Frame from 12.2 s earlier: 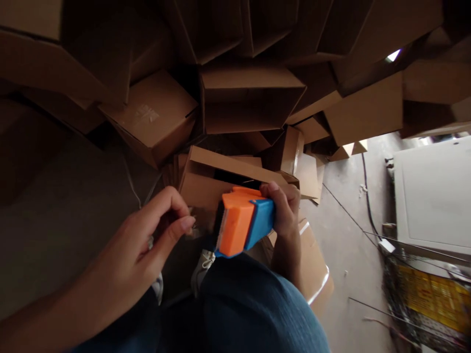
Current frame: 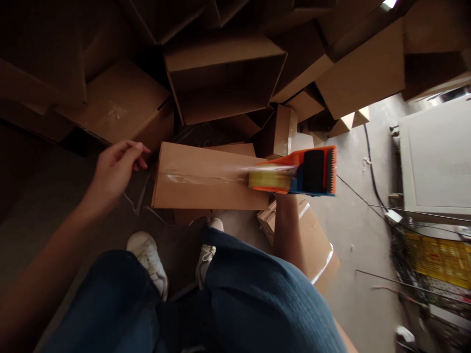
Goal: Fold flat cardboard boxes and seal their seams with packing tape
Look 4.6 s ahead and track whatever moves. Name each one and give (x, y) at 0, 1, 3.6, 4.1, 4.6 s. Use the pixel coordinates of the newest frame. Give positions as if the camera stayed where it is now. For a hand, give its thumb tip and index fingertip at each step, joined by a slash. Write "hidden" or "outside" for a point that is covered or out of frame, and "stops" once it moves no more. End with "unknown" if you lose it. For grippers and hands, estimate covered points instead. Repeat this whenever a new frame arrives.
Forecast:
orange and blue tape dispenser: hidden (304, 180) hidden (320, 179) (286, 183)
oblong brown cardboard box: (211, 178) (221, 181) stops
left hand: (142, 143)/(148, 152) (198, 127)/(198, 124) (248, 166)/(229, 153) (251, 179)/(229, 151) (251, 180)/(231, 153)

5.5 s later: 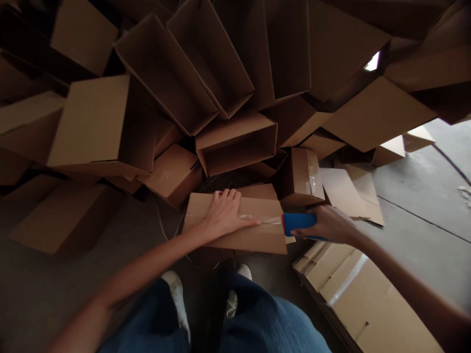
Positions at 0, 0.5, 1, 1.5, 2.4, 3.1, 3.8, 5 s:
orange and blue tape dispenser: (298, 225) (297, 227) (292, 220) (266, 196) (290, 221) stops
left hand: (262, 224)/(241, 203) (260, 222)/(240, 203) (261, 220)/(241, 200) (251, 211)/(246, 195) (234, 196)/(234, 189) (221, 190)/(221, 181) (190, 201)/(187, 182) (192, 208)/(194, 188)
right hand: (292, 232)/(310, 231) (288, 226)/(309, 230) (283, 215)/(296, 222) (279, 211)/(275, 211) (243, 192)/(239, 176) (243, 189)/(244, 169) (287, 189)/(281, 172) (265, 216)/(271, 200)

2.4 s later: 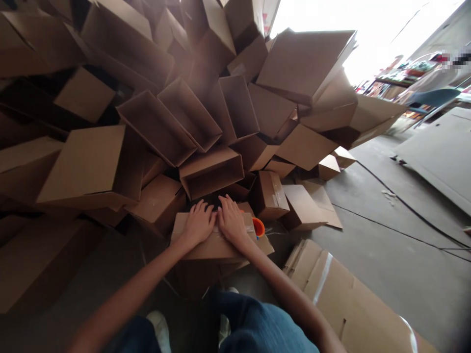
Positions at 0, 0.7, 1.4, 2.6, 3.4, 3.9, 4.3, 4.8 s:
left hand: (214, 213)/(214, 208) (203, 209)/(203, 203) (177, 221)/(173, 206) (179, 227)/(180, 211) (173, 234)/(179, 213) (175, 233)/(180, 213) (177, 231)/(181, 217) (185, 227)/(181, 215)
right hand: (221, 208)/(217, 196) (220, 206)/(220, 190) (251, 201)/(247, 189) (240, 226)/(246, 215) (253, 222)/(245, 221) (252, 220)/(248, 214) unknown

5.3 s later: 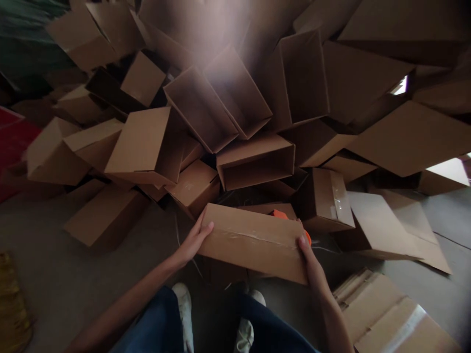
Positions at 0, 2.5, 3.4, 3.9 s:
orange and blue tape dispenser: (302, 231) (302, 231) (282, 233) (402, 302)
oblong brown cardboard box: (253, 242) (80, 103) (100, 104) (100, 104)
left hand: (213, 219)/(211, 204) (113, 154)/(61, 142) (237, 288)/(235, 249) (230, 280)/(235, 247)

